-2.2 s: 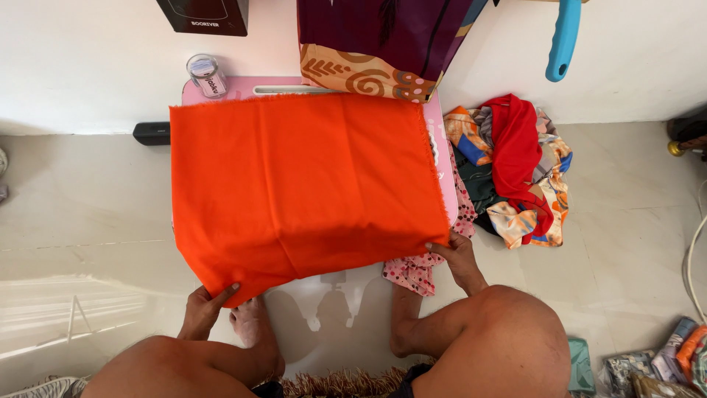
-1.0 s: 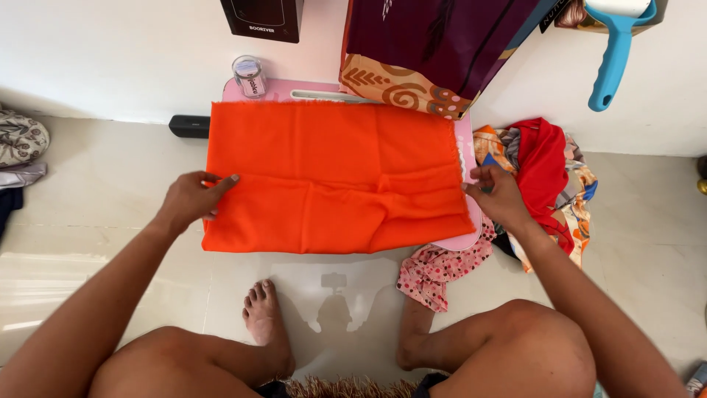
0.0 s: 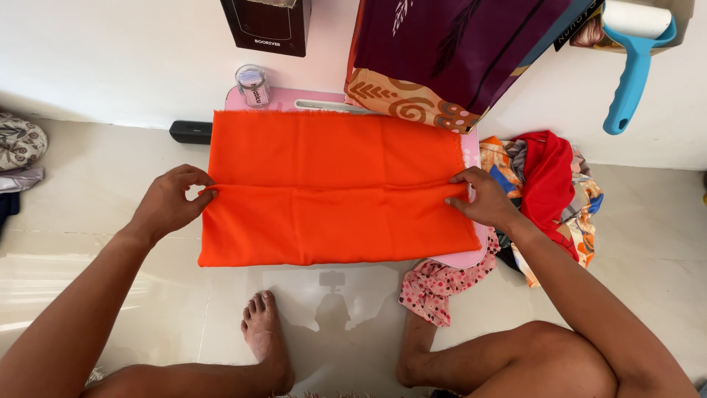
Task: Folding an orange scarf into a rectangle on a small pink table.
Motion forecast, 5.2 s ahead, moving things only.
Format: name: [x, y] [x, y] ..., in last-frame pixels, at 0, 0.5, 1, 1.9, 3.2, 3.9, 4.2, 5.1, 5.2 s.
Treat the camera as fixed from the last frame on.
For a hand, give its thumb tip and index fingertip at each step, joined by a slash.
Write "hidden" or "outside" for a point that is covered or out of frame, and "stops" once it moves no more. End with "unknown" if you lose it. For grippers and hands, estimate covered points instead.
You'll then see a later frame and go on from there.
orange scarf: [337, 188] [336, 190] [336, 192] [336, 190] [355, 173] [358, 260] [349, 223] [357, 157] [362, 122]
left hand: [210, 195]/[210, 188] [212, 198]/[215, 192] [225, 211]/[213, 208] [215, 199]/[208, 192] [35, 145]/outside [68, 107]/[55, 93] [172, 101]/[165, 97] outside outside
right hand: [450, 197]/[452, 184] [464, 192]/[460, 185] [448, 195]/[442, 180] [445, 188]/[445, 186] [642, 176]/[664, 162] [619, 155]/[640, 141] [533, 124]/[543, 122] [624, 36]/[660, 24] [688, 3]/outside

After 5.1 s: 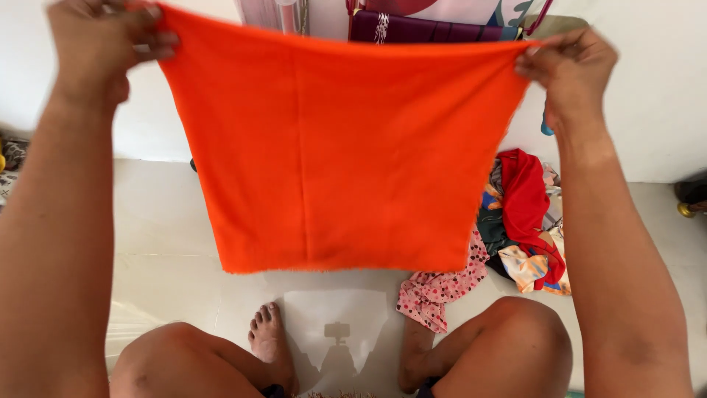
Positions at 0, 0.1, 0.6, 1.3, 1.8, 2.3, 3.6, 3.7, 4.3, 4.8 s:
orange scarf: [346, 153] [348, 125] [352, 195] [347, 209] [345, 196] [346, 172] [345, 198] stops
left hand: [153, 19]/[142, 11] [103, 9]/outside [154, 238]/[151, 224] [232, 230]/[230, 226] [239, 187]/[238, 185] [216, 135]/[212, 137] [238, 202]/[231, 190] [237, 196]/[231, 186] [237, 210]/[222, 187] [238, 210]/[236, 195]
right hand: [531, 60]/[549, 49] [562, 35]/[587, 25] [536, 257]/[547, 253] [464, 227]/[463, 215] [444, 188]/[441, 181] [481, 145]/[485, 138] [448, 207]/[452, 194] [449, 203]/[453, 191] [453, 207]/[461, 190] [454, 202]/[463, 190]

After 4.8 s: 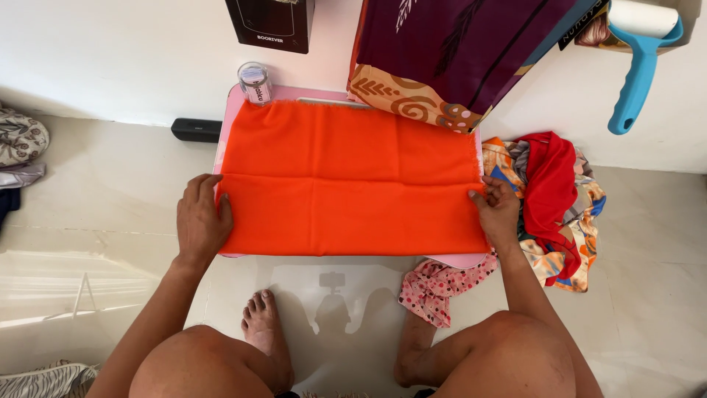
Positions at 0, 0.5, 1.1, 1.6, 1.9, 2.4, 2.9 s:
left hand: [223, 197]/[220, 179] [270, 205]/[261, 173] [287, 231]/[266, 192] [298, 226]/[280, 183] [321, 225]/[312, 184] [268, 196]/[250, 165] [320, 214]/[310, 172]
right hand: [472, 193]/[483, 179] [435, 213]/[438, 193] [418, 233]/[428, 199] [410, 222]/[425, 185] [388, 229]/[391, 193] [430, 207]/[444, 175] [371, 217]/[379, 175]

